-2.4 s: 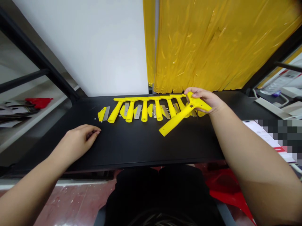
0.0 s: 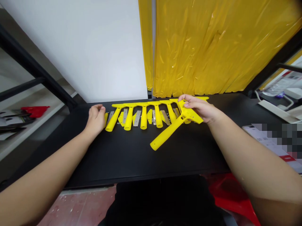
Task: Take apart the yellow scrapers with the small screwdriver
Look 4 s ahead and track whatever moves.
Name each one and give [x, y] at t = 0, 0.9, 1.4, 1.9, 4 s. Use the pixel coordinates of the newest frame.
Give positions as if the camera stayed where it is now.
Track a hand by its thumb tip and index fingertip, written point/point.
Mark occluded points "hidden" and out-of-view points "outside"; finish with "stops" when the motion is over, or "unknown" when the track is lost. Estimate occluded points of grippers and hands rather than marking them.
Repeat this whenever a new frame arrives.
yellow scraper handle: [176, 125] [138, 109] [107, 115] [84, 119] [99, 117]
small screwdriver: hidden [181, 107] [230, 119] [276, 130] [215, 103]
left hand: [101, 107]/[101, 104] [133, 118]/[134, 106] unknown
right hand: [183, 107]/[181, 101] [177, 104]/[178, 99] [264, 127]/[262, 130] [263, 131]/[264, 128] [219, 87]/[220, 88]

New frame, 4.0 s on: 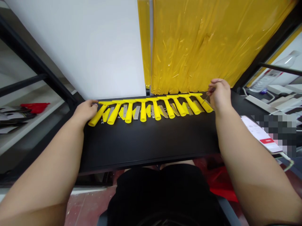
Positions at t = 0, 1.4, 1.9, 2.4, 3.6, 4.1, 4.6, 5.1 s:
yellow scraper handle: [203, 104] [203, 104] [204, 104] [202, 92] [158, 128] [157, 132] stops
small screwdriver: [207, 97] [210, 93] [211, 90] [212, 88] [215, 92] [216, 97] [217, 103] [217, 103]
metal scraper blade: [211, 105] [211, 105] [211, 105] [211, 105] [211, 105] [206, 103] [197, 110] [186, 118]
right hand: [209, 82]/[211, 83] [204, 95]/[209, 96] [200, 103]/[204, 100] [201, 91]/[206, 89] [215, 95]/[212, 95] [203, 101]/[200, 100] [206, 109]/[203, 107] [196, 130]/[190, 125]

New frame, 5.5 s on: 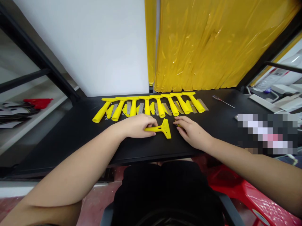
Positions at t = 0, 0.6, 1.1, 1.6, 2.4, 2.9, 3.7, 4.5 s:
yellow scraper handle: [158, 129] [157, 129] [157, 128] [158, 128] [157, 129] [157, 118] [156, 114] [157, 114]
metal scraper blade: [178, 124] [181, 125] [181, 125] [181, 125] [179, 122] [175, 106] [171, 110] [173, 109]
left hand: [155, 134]/[155, 131] [153, 134]/[156, 128] [154, 133]/[156, 129] [155, 134]/[156, 129] [155, 133]/[157, 129] [155, 124]/[155, 120] [154, 120]/[155, 115] [155, 120]/[155, 115]
right hand: [178, 127]/[172, 125] [180, 96]/[180, 98] [194, 143]/[194, 144] [191, 125]/[189, 126] [184, 125]/[178, 122] [174, 106]/[176, 104] [167, 110]/[171, 108] [169, 111]/[172, 107]

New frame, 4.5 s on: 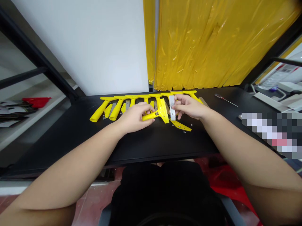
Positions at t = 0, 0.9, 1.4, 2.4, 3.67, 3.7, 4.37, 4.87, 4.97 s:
yellow scraper handle: [156, 114] [156, 115] [156, 115] [157, 115] [158, 118] [158, 118] [157, 119] stops
small screwdriver: [225, 100] [225, 100] [225, 100] [225, 100] [225, 100] [225, 100] [221, 97] [210, 89] [201, 103]
metal scraper blade: [172, 108] [176, 105] [172, 104] [169, 111] [167, 114] [167, 114] [166, 116] stops
left hand: [154, 120]/[154, 114] [154, 120]/[154, 115] [154, 121]/[154, 115] [155, 121]/[156, 115] [155, 122]/[166, 115] [155, 122]/[166, 115] [154, 123]/[165, 116] stops
right hand: [169, 110]/[172, 105] [174, 107]/[175, 101] [173, 102]/[180, 98] [166, 113]/[171, 107] [166, 120]/[168, 113] [166, 120]/[168, 113] [219, 93]/[222, 93] [203, 95]/[204, 95] [194, 107]/[196, 105]

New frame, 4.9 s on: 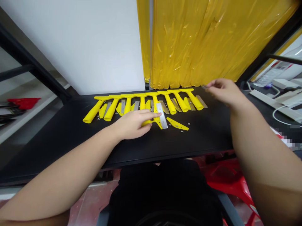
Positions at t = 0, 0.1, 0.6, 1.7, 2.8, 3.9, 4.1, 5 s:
small screwdriver: [207, 87] [198, 101] [178, 121] hidden [168, 104] stops
yellow scraper clamp plate: [177, 124] [177, 124] [174, 123] [171, 105] [161, 111] [159, 114] stops
left hand: [150, 124]/[161, 116] [150, 124]/[161, 116] [150, 123]/[160, 116] [148, 124]/[160, 116] [149, 122]/[157, 117] [150, 122]/[154, 119] [150, 122]/[154, 118] [150, 123]/[157, 115]
right hand: [200, 93]/[201, 93] [191, 106]/[193, 104] [177, 127]/[178, 124] [169, 106]/[164, 92] [160, 112]/[165, 109] [158, 117]/[164, 112] [158, 116]/[165, 110] [164, 114]/[165, 112]

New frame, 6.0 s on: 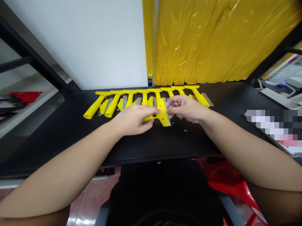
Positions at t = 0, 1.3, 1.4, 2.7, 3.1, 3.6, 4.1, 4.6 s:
yellow scraper handle: [153, 116] [155, 115] [155, 115] [155, 119] [155, 119] stops
small screwdriver: [172, 102] [170, 102] [170, 102] [193, 113] [192, 116] [190, 111] [186, 109] [185, 111]
metal scraper blade: [168, 112] [169, 113] [169, 113] [170, 118] [172, 119] [172, 120] stops
yellow scraper clamp plate: [164, 112] [165, 113] [165, 113] [166, 118] [167, 118] [168, 120] stops
left hand: [152, 120]/[160, 114] [154, 120]/[160, 117] [154, 119]/[159, 118] [155, 123]/[161, 124] [156, 125]/[163, 124] [156, 127]/[164, 126] stops
right hand: [165, 114]/[167, 109] [162, 112]/[167, 111] [161, 111]/[167, 111] [192, 124]/[190, 121] [192, 123]/[192, 123] [190, 118]/[189, 117] [185, 113]/[187, 115] [185, 115]/[187, 116]

